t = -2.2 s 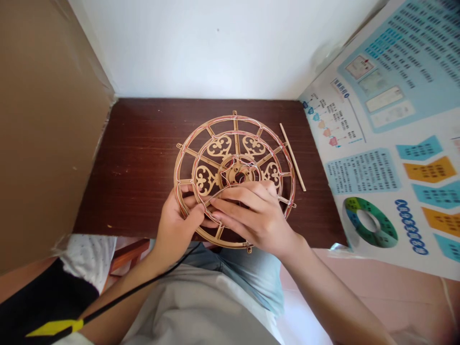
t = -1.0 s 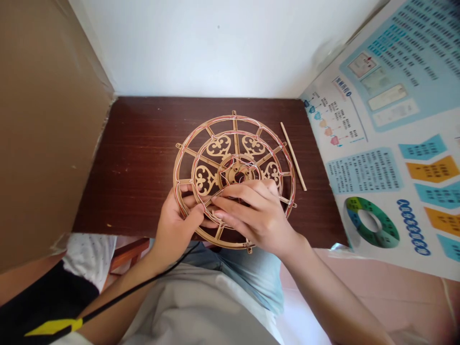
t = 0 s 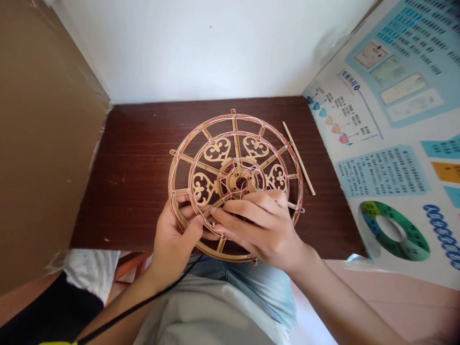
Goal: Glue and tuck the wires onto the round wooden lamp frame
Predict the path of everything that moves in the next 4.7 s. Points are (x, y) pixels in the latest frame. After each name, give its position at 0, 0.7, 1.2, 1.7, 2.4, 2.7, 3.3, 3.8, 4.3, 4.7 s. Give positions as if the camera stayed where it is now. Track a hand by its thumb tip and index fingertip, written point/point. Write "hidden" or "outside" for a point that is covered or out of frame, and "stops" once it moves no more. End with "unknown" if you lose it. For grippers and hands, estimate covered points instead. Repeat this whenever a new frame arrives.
right hand: (219, 223)/(212, 216) (218, 222)/(212, 216) (222, 217)/(218, 208) (227, 216)/(222, 206) (230, 206)/(226, 201) (241, 200)/(237, 195) (240, 195)/(234, 187) (244, 194)/(238, 194) (246, 192)/(238, 189) (241, 194)/(233, 188)

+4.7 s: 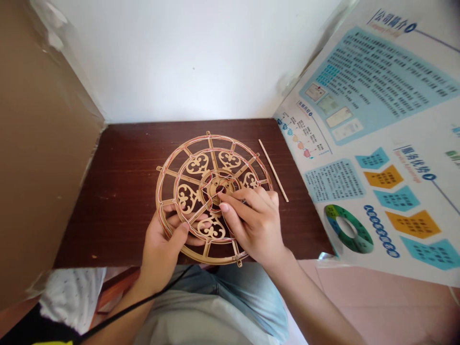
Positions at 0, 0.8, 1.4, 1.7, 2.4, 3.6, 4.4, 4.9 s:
right hand: (223, 202)/(217, 197) (225, 205)/(218, 202) (221, 204)/(216, 198) (221, 204)/(217, 203) (221, 204)/(215, 198) (213, 209)/(210, 196) stops

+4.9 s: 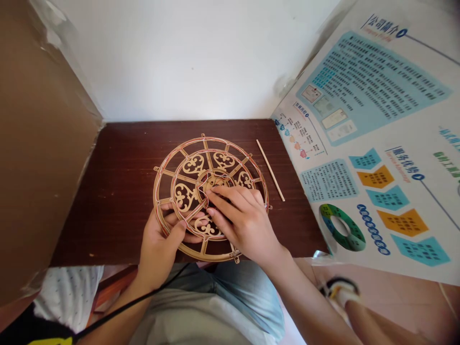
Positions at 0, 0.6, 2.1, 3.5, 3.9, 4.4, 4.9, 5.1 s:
right hand: (210, 210)/(206, 196) (207, 206)/(206, 193) (215, 223)/(209, 206) (206, 247)/(197, 215) (199, 252)/(195, 216) (199, 244)/(195, 216) (204, 236)/(196, 214) (205, 238)/(196, 214)

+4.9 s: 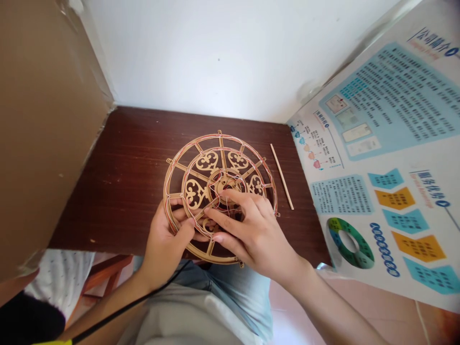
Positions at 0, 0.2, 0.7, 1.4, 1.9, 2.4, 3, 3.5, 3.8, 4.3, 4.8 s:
right hand: (214, 237)/(206, 213) (214, 238)/(205, 212) (214, 240)/(204, 211) (213, 243)/(205, 212) (212, 247)/(205, 212) (208, 247)/(204, 211) (212, 243)/(206, 211) (214, 242)/(211, 208) (213, 239)/(209, 209) (208, 242)/(204, 213) (201, 250)/(200, 214)

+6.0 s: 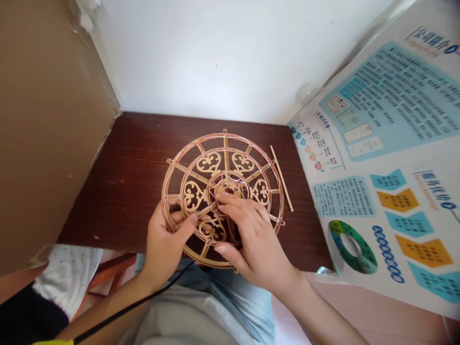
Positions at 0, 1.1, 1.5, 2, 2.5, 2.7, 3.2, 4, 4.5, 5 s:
right hand: (213, 247)/(213, 212) (221, 222)/(217, 198) (217, 219)/(216, 200) (216, 221)/(213, 204) (216, 224)/(214, 206) (216, 227)/(212, 205) (217, 230)/(213, 207) (216, 227)/(212, 207) (218, 229)/(214, 209) (215, 233)/(212, 208)

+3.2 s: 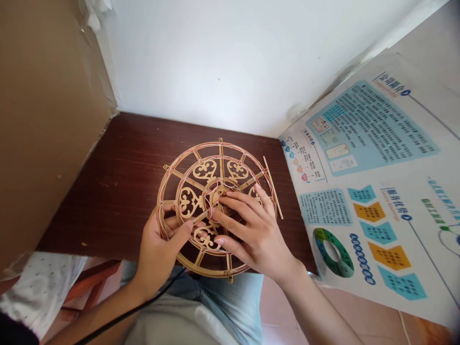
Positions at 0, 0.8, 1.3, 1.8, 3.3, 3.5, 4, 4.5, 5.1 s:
round wooden lamp frame with wires: (217, 206) (217, 206) (221, 208) (223, 211) (240, 214) stops
left hand: (196, 217)/(181, 209) (197, 216)/(181, 208) (196, 216)/(182, 205) (201, 213)/(187, 204) (197, 205)/(203, 190) (197, 205)/(199, 207) (196, 208)/(192, 216) (201, 205)/(192, 213) (201, 205)/(193, 212)
right hand: (215, 237)/(211, 214) (214, 234)/(210, 214) (216, 236)/(212, 216) (212, 239)/(209, 214) (213, 223)/(217, 225) (213, 221)/(217, 223) stops

